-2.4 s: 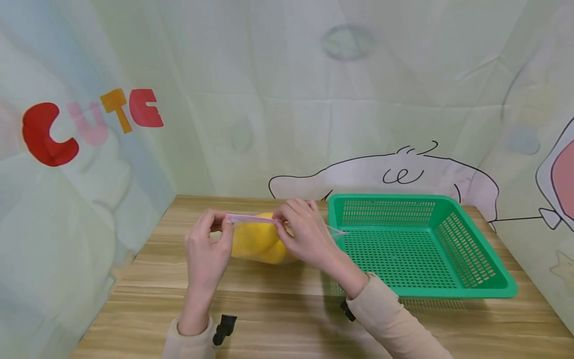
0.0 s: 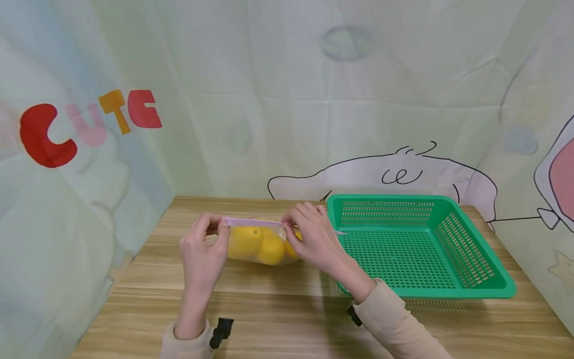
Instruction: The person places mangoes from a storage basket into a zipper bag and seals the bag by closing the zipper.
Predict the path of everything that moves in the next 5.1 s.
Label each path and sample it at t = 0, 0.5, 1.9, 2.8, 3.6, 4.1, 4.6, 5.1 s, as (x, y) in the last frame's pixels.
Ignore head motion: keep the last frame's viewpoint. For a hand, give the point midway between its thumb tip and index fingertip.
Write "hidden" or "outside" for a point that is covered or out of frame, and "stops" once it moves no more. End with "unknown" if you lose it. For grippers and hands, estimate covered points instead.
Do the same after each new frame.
right hand: (274, 224) (277, 224) (283, 227) (289, 228) (294, 230) (297, 229) (301, 229) (304, 229)

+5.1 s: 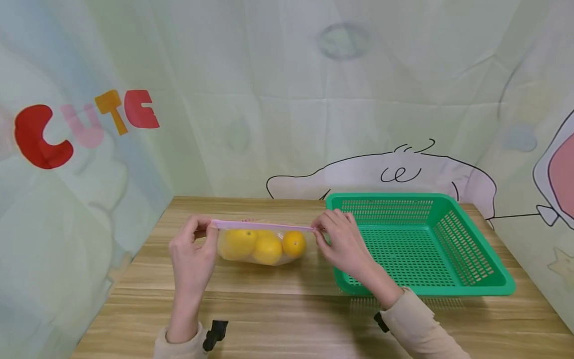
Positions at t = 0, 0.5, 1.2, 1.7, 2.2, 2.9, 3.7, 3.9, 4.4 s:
left hand: (204, 225) (203, 225) (201, 225) (201, 225) (200, 225) (200, 225) (215, 230) (217, 234) (221, 242)
right hand: (303, 228) (305, 229) (309, 229) (311, 230) (314, 230) (318, 230) (314, 236) (302, 244) (279, 254)

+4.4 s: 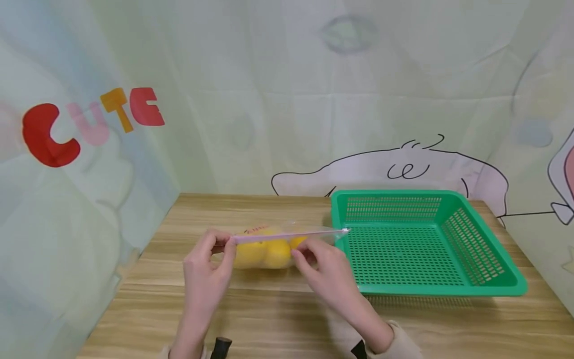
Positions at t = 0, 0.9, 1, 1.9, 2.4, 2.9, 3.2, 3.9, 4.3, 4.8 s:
clear zipper bag of yellow mangoes: (273, 247) (281, 250) (282, 250) (281, 253) (281, 254) (287, 251) (290, 255) stops
left hand: (225, 240) (258, 269) (260, 270) (282, 281) (288, 283) (282, 270) (272, 252) (253, 223) (256, 217) (260, 217)
right hand: (283, 252) (283, 253) (285, 254) (294, 258) (301, 257) (307, 258) (311, 258) (320, 259) (325, 256) (331, 251)

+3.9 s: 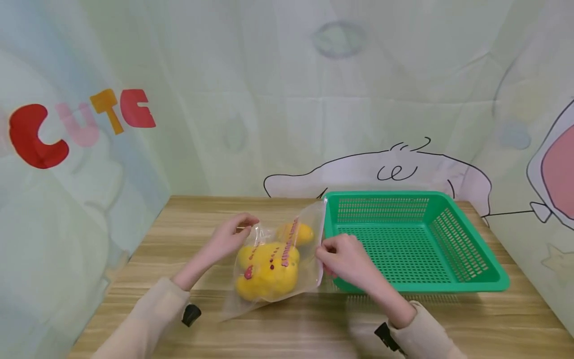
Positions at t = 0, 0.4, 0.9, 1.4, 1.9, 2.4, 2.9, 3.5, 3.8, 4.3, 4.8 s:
clear zipper bag of yellow mangoes: (278, 259) (279, 260) (280, 259) (285, 259) (287, 259) (286, 260) (282, 261) (278, 263) (275, 264) (270, 267) (264, 268)
left hand: (246, 224) (249, 218) (253, 218) (249, 225) (244, 231) (238, 235) (229, 241) (217, 255) (210, 260) (201, 270) (192, 284)
right hand: (312, 258) (317, 255) (323, 250) (330, 247) (330, 245) (327, 241) (325, 235) (321, 230) (319, 228) (316, 224) (311, 217)

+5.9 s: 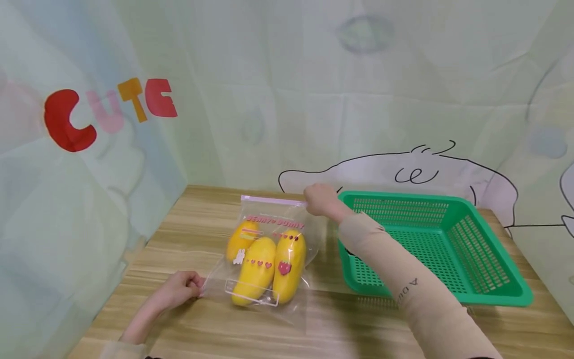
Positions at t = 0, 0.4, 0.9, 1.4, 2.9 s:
left hand: (193, 288) (190, 296) (193, 297) (195, 289) (237, 228)

